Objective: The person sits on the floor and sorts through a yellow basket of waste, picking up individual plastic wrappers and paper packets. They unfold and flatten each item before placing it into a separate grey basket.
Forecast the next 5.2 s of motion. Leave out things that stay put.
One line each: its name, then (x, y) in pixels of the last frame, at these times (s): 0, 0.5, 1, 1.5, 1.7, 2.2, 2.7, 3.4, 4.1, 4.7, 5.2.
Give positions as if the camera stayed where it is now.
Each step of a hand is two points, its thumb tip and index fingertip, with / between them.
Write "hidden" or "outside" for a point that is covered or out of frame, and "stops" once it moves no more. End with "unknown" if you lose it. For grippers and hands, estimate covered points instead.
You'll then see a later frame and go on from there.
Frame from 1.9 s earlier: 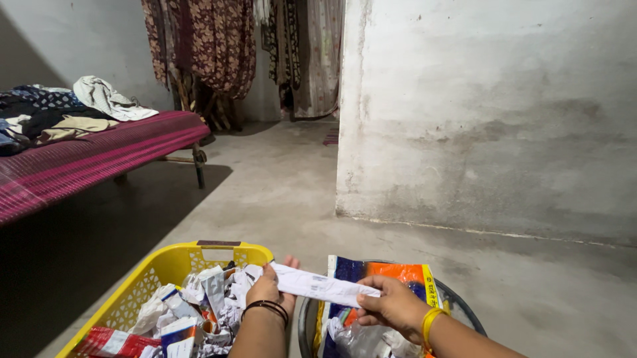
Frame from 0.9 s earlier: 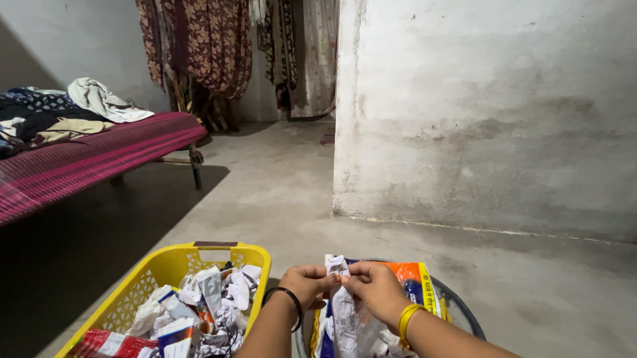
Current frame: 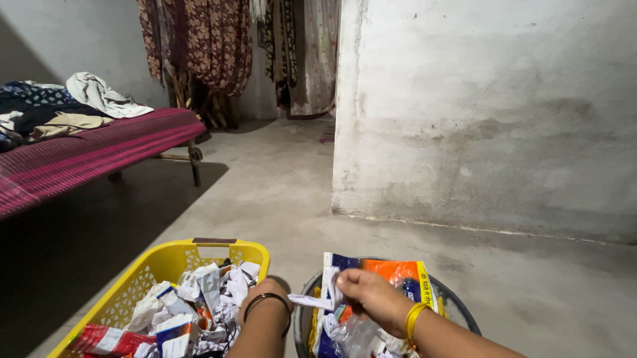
white folded paper strip: (320, 300) (320, 287) (301, 268) (302, 270) (298, 270) (304, 269) (318, 268) (312, 259) (320, 265) (317, 262) (325, 265)
left hand: (297, 305)/(280, 302) (302, 278)/(320, 298) (324, 289)/(325, 289) (324, 289)/(326, 284) (318, 291)/(318, 286) (324, 288)/(327, 285) (331, 305)/(338, 286) (330, 288)/(336, 284) (331, 292)/(338, 293) (328, 290)/(332, 287) (335, 285)/(340, 292)
right hand: (339, 281)/(339, 292) (332, 287)/(328, 292) (320, 325)/(319, 319) (326, 322)/(324, 314) (328, 321)/(328, 311) (327, 312)/(332, 306) (337, 298)/(344, 297) (337, 307)/(330, 299) (334, 303)/(340, 295) (335, 304)/(335, 300) (340, 297)/(347, 292)

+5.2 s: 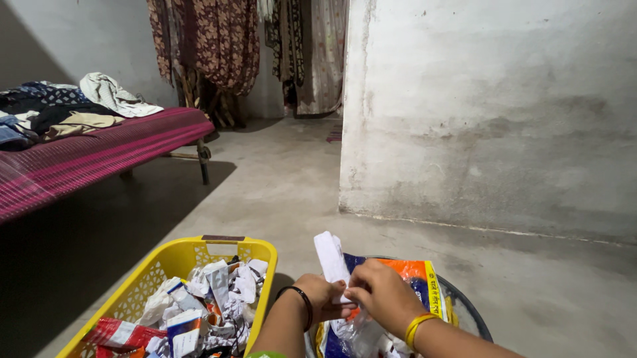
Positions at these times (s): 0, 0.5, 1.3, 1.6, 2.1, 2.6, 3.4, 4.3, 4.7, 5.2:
white folded paper strip: (332, 262) (329, 263) (333, 266) (335, 268) (338, 273) (344, 271) (344, 280) (353, 284) stops
left hand: (343, 282)/(347, 289) (335, 282)/(343, 283) (334, 282)/(345, 285) (331, 277)/(347, 287) (331, 273)/(345, 279) (341, 277)/(348, 280) (337, 271)/(342, 276) (353, 271)/(356, 274) (350, 278)/(351, 279) (353, 275)/(346, 281)
right hand: (348, 293)/(355, 289) (346, 298)/(345, 291) (346, 304)/(346, 285) (348, 290)/(347, 283) (345, 287)/(350, 283) (349, 279)/(350, 277) (346, 278)/(348, 284) (352, 260)/(335, 275) (346, 295)/(348, 291) (350, 291)/(354, 290)

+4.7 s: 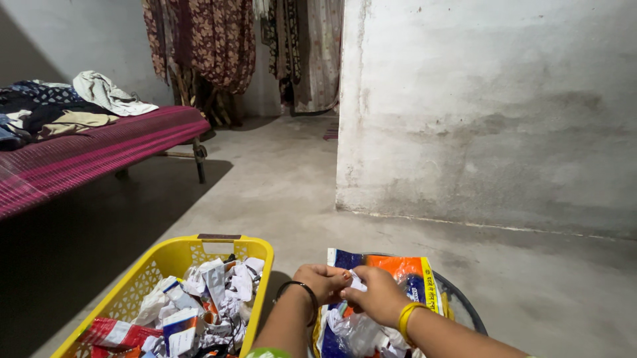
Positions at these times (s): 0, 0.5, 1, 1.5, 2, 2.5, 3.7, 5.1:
white folded paper strip: (356, 281) (352, 281) (354, 299) hidden hidden hidden hidden hidden
orange and blue detergent packet: (181, 330) (181, 330) (181, 330) (181, 330) (181, 330) (181, 330) (182, 319) (234, 307)
clear plastic wrapper: (363, 332) (363, 332) (363, 332) (371, 312) (371, 316) (375, 312) (375, 311) (382, 295)
left hand: (348, 275)/(349, 276) (350, 272)/(344, 278) (349, 306)/(337, 305) (333, 297)/(329, 298) (330, 300)/(326, 301) (290, 299)/(282, 306) (211, 354)/(210, 330) (244, 298)/(241, 284)
right hand: (344, 291)/(345, 288) (348, 287)/(351, 287) (370, 308)/(364, 308) (407, 354)/(389, 341) (402, 308)/(380, 290) (384, 333)/(381, 319) outside/(377, 345) (366, 344)/(361, 328)

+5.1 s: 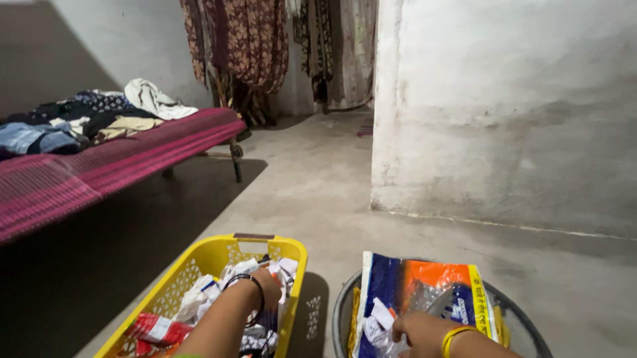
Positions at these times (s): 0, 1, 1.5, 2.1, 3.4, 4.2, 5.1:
orange and blue detergent packet: (267, 316) (390, 306) (382, 326) (386, 307) (386, 338) (376, 306) (386, 289)
clear plastic wrapper: (423, 306) (417, 336) (417, 336) (417, 336) (417, 336) (417, 336) hidden
left hand: (278, 303)/(274, 289) (383, 290)/(375, 300) (384, 289)/(373, 308) (377, 302)/(353, 323) (367, 329)/(358, 321) (344, 306)/(337, 310) (368, 313)/(365, 316)
right hand: outside/(400, 340) (389, 302)/(401, 287) (382, 316)/(389, 315) (401, 305)/(403, 306) (383, 314)/(384, 314) (391, 282)/(386, 297) (372, 274)/(369, 264)

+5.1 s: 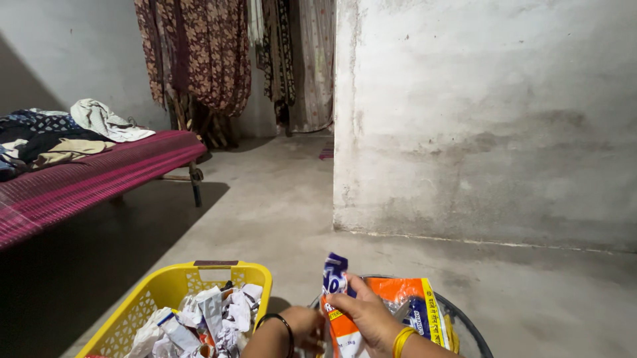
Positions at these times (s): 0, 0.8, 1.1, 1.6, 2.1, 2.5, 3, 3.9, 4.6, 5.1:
orange and blue detergent packet: (339, 308) (339, 324) (341, 321) (334, 331) (338, 336) (340, 342) (337, 342) (336, 324) (338, 334) (339, 336)
left hand: (328, 333)/(326, 336) (325, 301)/(321, 299) (318, 302)/(325, 289) (304, 297)/(315, 294) (317, 297)/(322, 303) (325, 325)/(330, 315) (323, 319)/(330, 307) (314, 297)/(322, 286) (315, 297)/(317, 292) (317, 301)/(324, 294)
right hand: (329, 294)/(327, 285) (345, 299)/(345, 289) (351, 297)/(345, 282) (354, 307)/(340, 307) (359, 309)/(342, 309) (347, 327)/(344, 311) (338, 322)/(339, 314) (350, 302)/(333, 294) (344, 307)/(339, 304) (342, 303)/(339, 300)

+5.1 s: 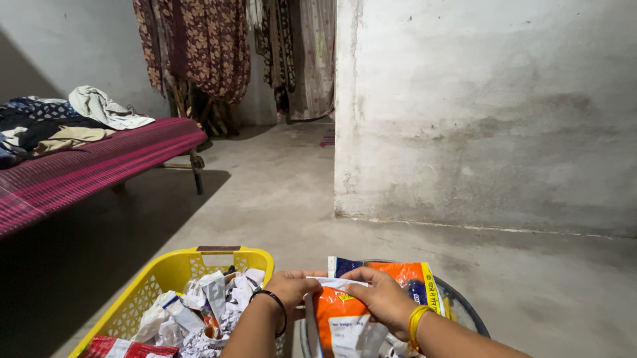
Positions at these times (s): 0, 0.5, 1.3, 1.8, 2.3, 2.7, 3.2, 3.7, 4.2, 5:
orange and blue detergent packet: (341, 318) (340, 320) (341, 324) (344, 327) (340, 328) (338, 334) (331, 339) (330, 324) (341, 323) (335, 321)
left hand: (319, 285)/(326, 278) (321, 284)/(327, 272) (325, 293)/(329, 283) (324, 292)/(330, 282) (320, 284)/(321, 273) (318, 289)/(318, 280) (322, 288)/(327, 276) (320, 283)/(323, 276) (324, 292)/(322, 285) (324, 291)/(329, 293)
right hand: (345, 286)/(342, 284) (350, 281)/(343, 277) (351, 288)/(347, 289) (358, 288)/(347, 282) (353, 283)/(346, 281) (354, 289)/(350, 281) (357, 293)/(349, 286) (349, 286)/(345, 287) (353, 289)/(350, 284) (355, 290)/(354, 276)

